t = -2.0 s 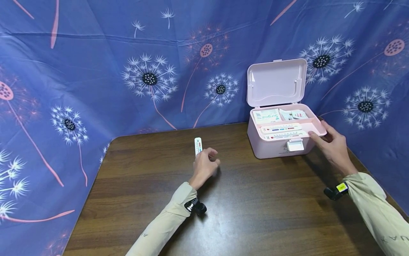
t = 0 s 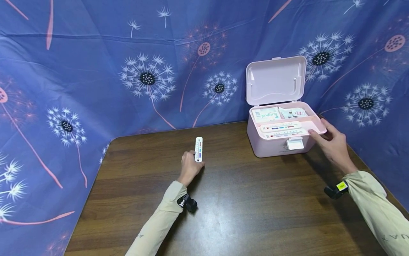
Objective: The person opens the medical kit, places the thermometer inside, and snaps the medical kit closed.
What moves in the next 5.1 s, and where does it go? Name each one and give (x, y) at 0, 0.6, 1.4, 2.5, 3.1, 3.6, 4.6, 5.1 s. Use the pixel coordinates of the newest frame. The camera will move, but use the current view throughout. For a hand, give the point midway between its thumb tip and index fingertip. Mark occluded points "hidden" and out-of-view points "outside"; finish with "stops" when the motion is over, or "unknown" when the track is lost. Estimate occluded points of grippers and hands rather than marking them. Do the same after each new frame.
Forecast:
white thermometer in case: (199, 149) (201, 150) (205, 148) (212, 146) (218, 145) (222, 144) (228, 144) (230, 142)
left hand: (204, 160) (202, 161) (203, 158) (209, 155) (215, 154) (218, 154) (224, 153) (226, 151)

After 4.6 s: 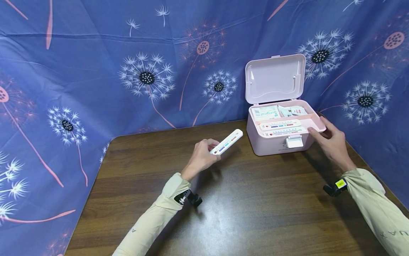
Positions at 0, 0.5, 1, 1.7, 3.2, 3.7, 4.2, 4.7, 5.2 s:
white thermometer in case: (227, 142) (229, 141) (232, 139) (238, 136) (246, 133) (249, 132) (252, 130) (255, 129) (259, 127)
left hand: (223, 152) (226, 150) (228, 148) (233, 144) (241, 140) (244, 138) (247, 136) (251, 134) (255, 132)

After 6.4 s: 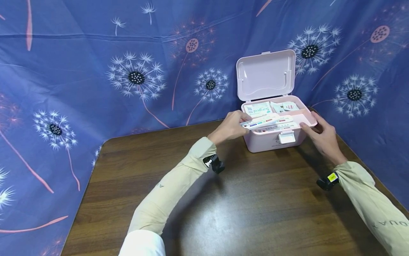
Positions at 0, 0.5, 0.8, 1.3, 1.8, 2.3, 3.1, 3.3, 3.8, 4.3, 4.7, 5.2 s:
white thermometer in case: (259, 122) (263, 120) (266, 121) (272, 122) (274, 122) (276, 122) (277, 123) (277, 123) (273, 123) stops
left hand: (254, 125) (258, 124) (261, 125) (264, 124) (268, 124) (269, 125) (269, 125) (268, 124) (260, 116) (250, 107) (246, 99) (236, 90)
right hand: (314, 118) (314, 117) (314, 118) (314, 118) (313, 118) (314, 118) (314, 118) (314, 119) (314, 119) (315, 120) (315, 115) (309, 96)

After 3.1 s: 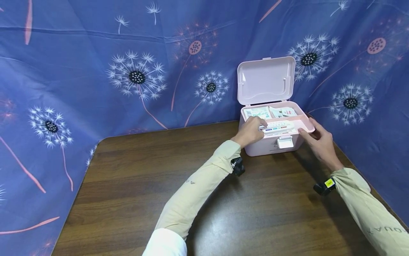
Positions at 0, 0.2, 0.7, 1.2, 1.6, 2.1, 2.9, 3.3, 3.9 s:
left hand: (268, 129) (268, 129) (260, 120) (251, 111) (246, 103) (237, 94) (240, 91) (243, 92) (244, 88)
right hand: (312, 124) (312, 124) (312, 125) (313, 126) (313, 121) (307, 102) (296, 83) (296, 81) (299, 72)

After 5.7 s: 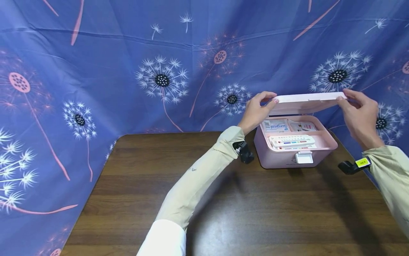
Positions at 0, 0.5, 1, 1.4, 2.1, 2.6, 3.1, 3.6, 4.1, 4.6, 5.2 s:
left hand: (283, 97) (286, 106) (287, 114) (287, 120) (288, 126) (288, 129) (287, 130) (287, 132) (287, 135) (286, 139) (284, 143)
right hand: (349, 93) (350, 104) (348, 111) (346, 118) (346, 123) (344, 126) (344, 127) (343, 129) (343, 132) (341, 136) (334, 143)

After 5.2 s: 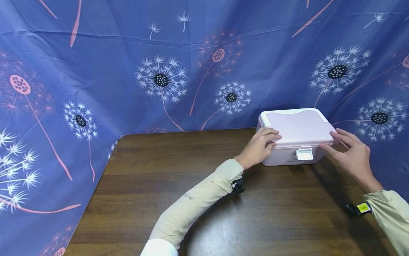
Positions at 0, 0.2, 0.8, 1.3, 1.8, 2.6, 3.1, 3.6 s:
left hand: (284, 140) (284, 140) (295, 160) (302, 158) (308, 154) (310, 151) (306, 151) (299, 154)

